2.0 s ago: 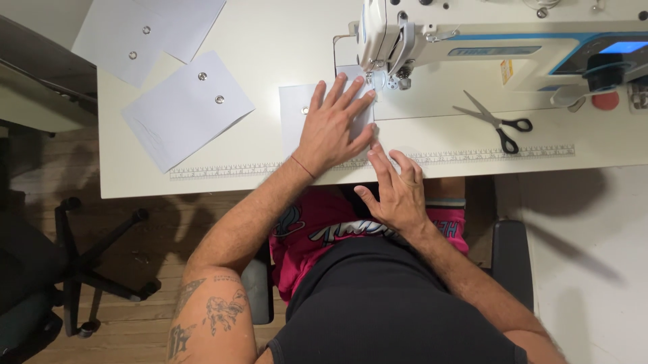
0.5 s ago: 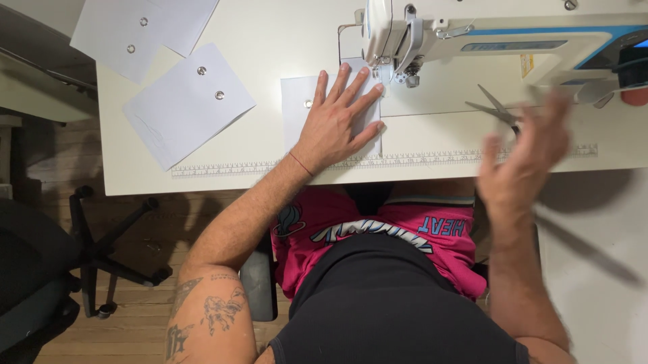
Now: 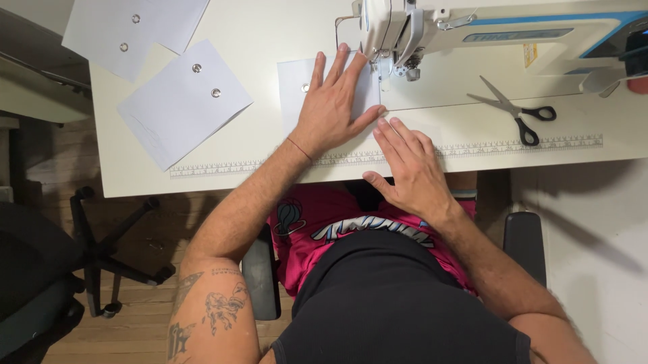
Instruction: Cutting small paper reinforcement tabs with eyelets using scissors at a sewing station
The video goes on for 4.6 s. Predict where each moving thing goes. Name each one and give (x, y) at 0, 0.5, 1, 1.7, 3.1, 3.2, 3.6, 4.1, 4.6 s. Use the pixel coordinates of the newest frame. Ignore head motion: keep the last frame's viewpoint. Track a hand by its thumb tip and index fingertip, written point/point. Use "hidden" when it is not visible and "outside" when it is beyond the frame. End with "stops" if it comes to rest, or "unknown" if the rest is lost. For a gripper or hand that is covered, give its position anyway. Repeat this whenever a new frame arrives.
white fabric tab with two eyelets and a folded hem: (329, 101) (328, 86) (326, 73) (322, 54) (321, 40) (322, 37) (323, 34) (323, 27) (324, 26)
left hand: (385, 106)/(365, 54) (384, 95)/(367, 52) (381, 81)/(368, 30) (369, 78)/(366, 39) (367, 71)/(363, 18) (368, 70)/(364, 18) (369, 68)/(366, 14) (367, 58)/(366, 5) (368, 59)/(367, 5)
right hand: (364, 174)/(376, 131) (360, 161)/(376, 120) (356, 147)/(375, 108) (359, 129)/(375, 89) (372, 121)/(376, 78) (368, 121)/(376, 77) (367, 120)/(378, 76) (538, 101)/(584, 75) (527, 109)/(583, 80)

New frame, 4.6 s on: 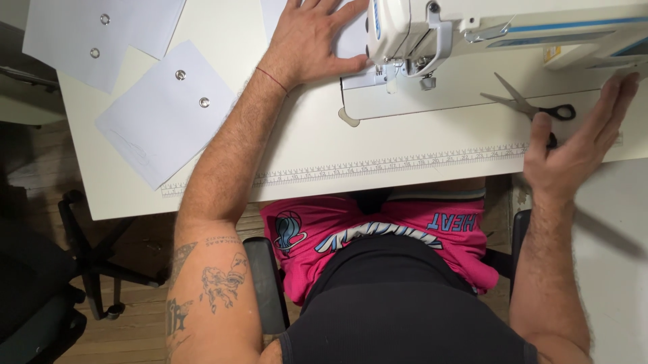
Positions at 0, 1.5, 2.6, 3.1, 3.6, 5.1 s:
white fabric tab with two eyelets and a folded hem: (318, 24) (304, 30) (301, 123) (299, 132) (291, 136) (297, 104)
black-handled scissors: (530, 110) (530, 110) (552, 122) (509, 155) (422, 172) (434, 165)
left hand: (368, 60)/outside (355, 31)/outside (314, 90)/(304, 74) (303, 101)/(288, 93) (299, 107)/(281, 99) (319, 106)/(318, 106)
right hand: (545, 114)/(609, 84) (588, 122)/(609, 120) (534, 151)/(574, 139) (514, 170)/(513, 150) (445, 200)/(425, 177) (486, 156)/(425, 168)

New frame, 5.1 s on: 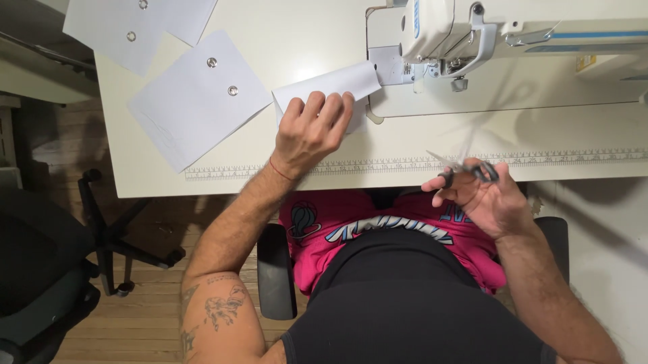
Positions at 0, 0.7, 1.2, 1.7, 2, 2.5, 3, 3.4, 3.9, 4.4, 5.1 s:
white fabric tab with two eyelets and a folded hem: (326, 97) (322, 93) (317, 95) (317, 95) (317, 95) (323, 104) (325, 115) (324, 120) (320, 124) stops
black-handled scissors: (459, 168) (455, 164) (427, 156) (407, 197) (392, 199) (390, 105) (379, 93) (378, 94) (390, 116) (378, 104) (375, 98)
left hand: (347, 101)/(346, 101) (332, 70)/(323, 57) (394, 159)/(391, 127) (381, 189)/(377, 181) (354, 164)/(354, 134) (353, 59)/(345, 51) (356, 56)/(352, 66) (356, 58)/(341, 77) (343, 66)/(342, 78) stops
right hand: (513, 162)/(448, 170) (480, 159)/(446, 160) (455, 151)/(411, 150) (441, 205)/(398, 204) (404, 236)/(385, 215) (389, 132)/(379, 133) (375, 119)/(371, 123) (374, 123)/(369, 122) (395, 130)/(379, 144) (378, 121)/(366, 131) (377, 118)/(365, 129)

